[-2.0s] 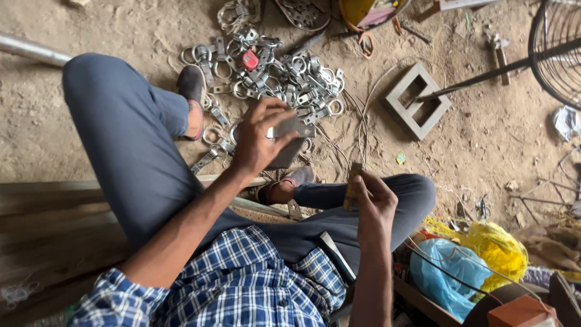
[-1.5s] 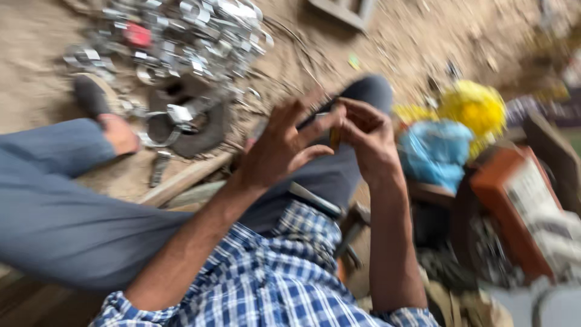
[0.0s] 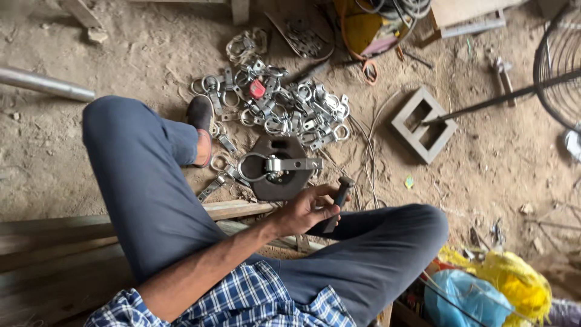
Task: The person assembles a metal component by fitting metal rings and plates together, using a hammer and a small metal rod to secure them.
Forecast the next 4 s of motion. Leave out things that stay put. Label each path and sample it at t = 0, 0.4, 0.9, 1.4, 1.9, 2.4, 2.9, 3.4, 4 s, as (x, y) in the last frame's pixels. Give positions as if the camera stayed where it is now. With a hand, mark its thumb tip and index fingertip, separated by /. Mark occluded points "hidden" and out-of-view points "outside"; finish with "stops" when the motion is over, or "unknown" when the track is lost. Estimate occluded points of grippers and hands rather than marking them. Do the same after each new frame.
metal-handled hammer: hidden (405, 289) (320, 158) (321, 159) (325, 158) (327, 157) (326, 158) (349, 171) (353, 179)
short steel chisel rod: (338, 203) (279, 144) (236, 140) (270, 137) (272, 135) stops
metal ring and strap assembly: (277, 165) (277, 165) (266, 144) (272, 142) (278, 141) (282, 141) (282, 140) (284, 141) (289, 137)
left hand: (337, 213)/(344, 204) (284, 154)/(284, 140) (242, 144)/(237, 133) (279, 142)/(275, 133) (283, 140)/(281, 132) (284, 139)/(282, 134) (287, 140)/(285, 135) stops
right hand: (388, 289)/(392, 301) (384, 256)/(380, 260) (303, 141)/(313, 148) (306, 145)/(309, 154) (304, 145)/(311, 155) (305, 145)/(312, 154) (305, 145)/(311, 155) (356, 158)/(338, 157) (360, 166)/(341, 167)

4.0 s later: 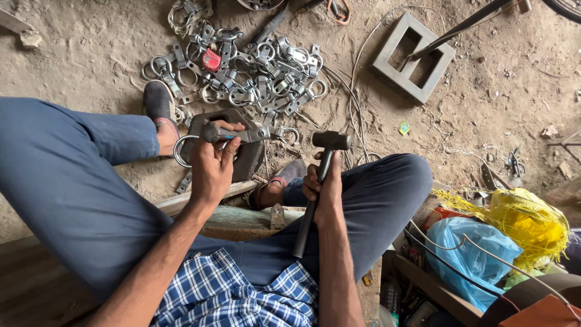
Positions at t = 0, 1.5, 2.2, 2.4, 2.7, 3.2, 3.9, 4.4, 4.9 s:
metal-handled hammer: (322, 174) (321, 175) (321, 180) (321, 183) (319, 183) (291, 177) (256, 171) (311, 209) (282, 150)
short steel chisel rod: (223, 134) (224, 134) (231, 132) (235, 130) (236, 131) (240, 135) (243, 137) (177, 124) (158, 166)
metal ring and strap assembly: (234, 138) (235, 138) (237, 141) (236, 142) (228, 146) (214, 154) (203, 159) (206, 158) (200, 163)
left hand: (239, 137)/(234, 130) (241, 138)/(238, 131) (249, 136)/(248, 128) (249, 136)/(247, 130) (250, 138)/(248, 130) (247, 143)/(244, 131) (255, 145)/(250, 131) (193, 140)/(193, 132) (167, 166)/(165, 161)
right hand: (339, 155)/(319, 158) (337, 154)/(317, 159) (337, 159)/(316, 162) (330, 162)/(317, 161) (329, 164)/(310, 158) (286, 175)/(281, 174) (253, 191)/(265, 190) (306, 192)/(301, 203) (254, 145)/(268, 137)

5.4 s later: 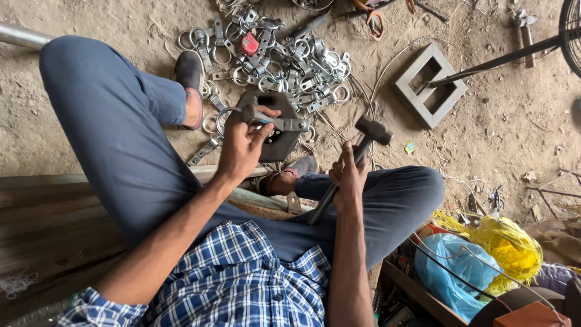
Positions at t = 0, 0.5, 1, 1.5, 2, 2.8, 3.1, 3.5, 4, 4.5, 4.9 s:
metal-handled hammer: (356, 158) (353, 159) (353, 158) (332, 163) (308, 159) (348, 198) (364, 209) (363, 206) (360, 206) (336, 157) (343, 141)
short steel chisel rod: (259, 118) (269, 120) (276, 122) (278, 124) (283, 127) (269, 113) (259, 113) (265, 115) (274, 111) (282, 111) (284, 110)
metal ring and strap assembly: (275, 124) (277, 125) (270, 124) (255, 122) (243, 125) (252, 114) (258, 117) (264, 117) (260, 117) (248, 118) (240, 120)
left hand: (271, 126)/(272, 117) (280, 128)/(282, 121) (286, 129)/(287, 123) (287, 129)/(288, 122) (287, 135)/(286, 122) (277, 121)/(280, 117) (270, 117)/(272, 110) (277, 121)/(278, 112) (283, 118)/(284, 109) (285, 120)/(280, 114) (282, 116)/(283, 111)
right hand: (348, 143)/(347, 150) (348, 143)/(348, 155) (355, 144)/(347, 151) (332, 155)/(322, 164) (303, 159)/(306, 163) (357, 192)/(340, 201) (376, 196)/(357, 204) (373, 196)/(354, 204) (371, 195)/(352, 203) (336, 159)/(324, 169) (345, 161)/(343, 175)

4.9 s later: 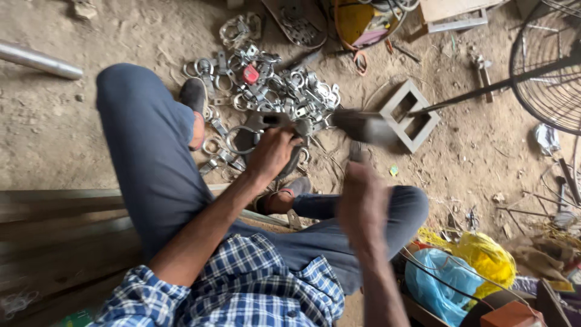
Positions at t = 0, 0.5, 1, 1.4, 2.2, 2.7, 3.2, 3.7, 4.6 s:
metal-handled hammer: (358, 159) (345, 186) (366, 221) (362, 219) (326, 147) (339, 173) (364, 226) (359, 218) (355, 215)
short steel chisel rod: (300, 129) (303, 129) (280, 127) (284, 127) (293, 128) (299, 132) (275, 121) (279, 129) (286, 130)
metal ring and strap assembly: (263, 137) (268, 140) (276, 139) (282, 137) (265, 138) (266, 149) (282, 141) (278, 137) (276, 137)
left hand: (299, 135)/(299, 130) (301, 139)/(297, 134) (290, 133)/(291, 126) (295, 135)/(295, 128) (298, 134)/(294, 132) (300, 132)/(298, 125) (288, 130)/(289, 123) (291, 136)/(292, 129) (296, 138)/(295, 131)
right hand: (359, 177)/(356, 190) (342, 183)/(336, 199) (379, 210)/(360, 218) (374, 208)/(355, 215) (329, 158)/(330, 159) (334, 166)/(337, 166) (374, 214)/(356, 226) (368, 207)/(351, 218) (362, 205)/(346, 218)

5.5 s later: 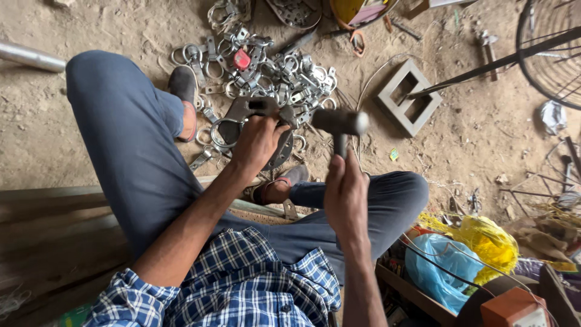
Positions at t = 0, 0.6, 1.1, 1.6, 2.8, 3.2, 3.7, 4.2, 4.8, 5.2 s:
metal-handled hammer: (340, 153) (367, 162) (349, 203) (341, 186) (315, 154) (342, 140) (273, 148) (281, 164) stops
short steel chisel rod: (285, 116) (291, 115) (264, 112) (188, 82) (214, 114) (208, 112) (206, 113) (205, 108) (203, 118) (205, 111)
metal ring and strap assembly: (253, 129) (249, 130) (249, 126) (267, 126) stops
left hand: (287, 126)/(281, 124) (286, 122)/(280, 119) (276, 120)/(274, 116) (195, 92)/(218, 90) (214, 111)/(220, 120) (211, 116)/(217, 126) (209, 119)/(216, 127) (209, 115)/(215, 126) (207, 121)/(216, 131) (208, 119)/(215, 129)
right hand: (339, 162)/(329, 169) (346, 152)/(343, 150) (355, 191)/(341, 203) (333, 173)/(329, 174) (303, 158)/(307, 148) (336, 145)/(339, 128) (272, 158)/(280, 137) (418, 169)/(423, 158) (463, 184)/(466, 177) (467, 181)/(467, 176)

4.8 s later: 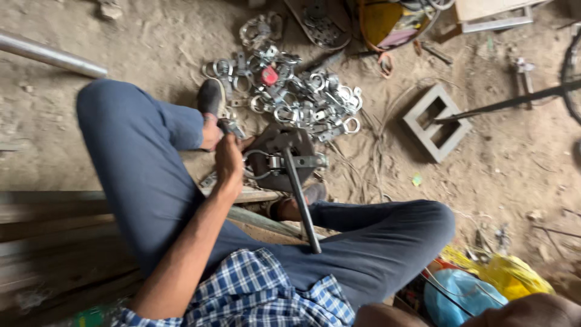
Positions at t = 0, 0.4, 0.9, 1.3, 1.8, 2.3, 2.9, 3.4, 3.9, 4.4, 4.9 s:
metal-handled hammer: (297, 186) (297, 186) (297, 186) (297, 186) (296, 172) (363, 163) (341, 160) (345, 161) (349, 162) (323, 194) (328, 191)
short steel chisel rod: (227, 130) (229, 123) (232, 125) (228, 125) (225, 126) (225, 138) (229, 131) (229, 134) (227, 122) (259, 118) (279, 125)
left hand: (230, 133)/(238, 143) (231, 131)/(238, 141) (236, 131)/(242, 142) (234, 132)/(238, 137) (231, 132)/(234, 136) (233, 139)/(238, 142) (239, 136)/(244, 143) (237, 136)/(245, 142) (239, 125)/(236, 124) (270, 128)/(252, 120) (272, 143)/(270, 135)
right hand: (496, 231)/(499, 223) (501, 230)/(501, 223) (474, 211)/(470, 205) (387, 169)/(381, 168) (295, 199)/(306, 196) (329, 187)/(338, 170) (319, 188)/(325, 174) (323, 187)/(331, 176) (326, 182)/(331, 171) (322, 189)/(321, 189) (324, 189)/(326, 188)

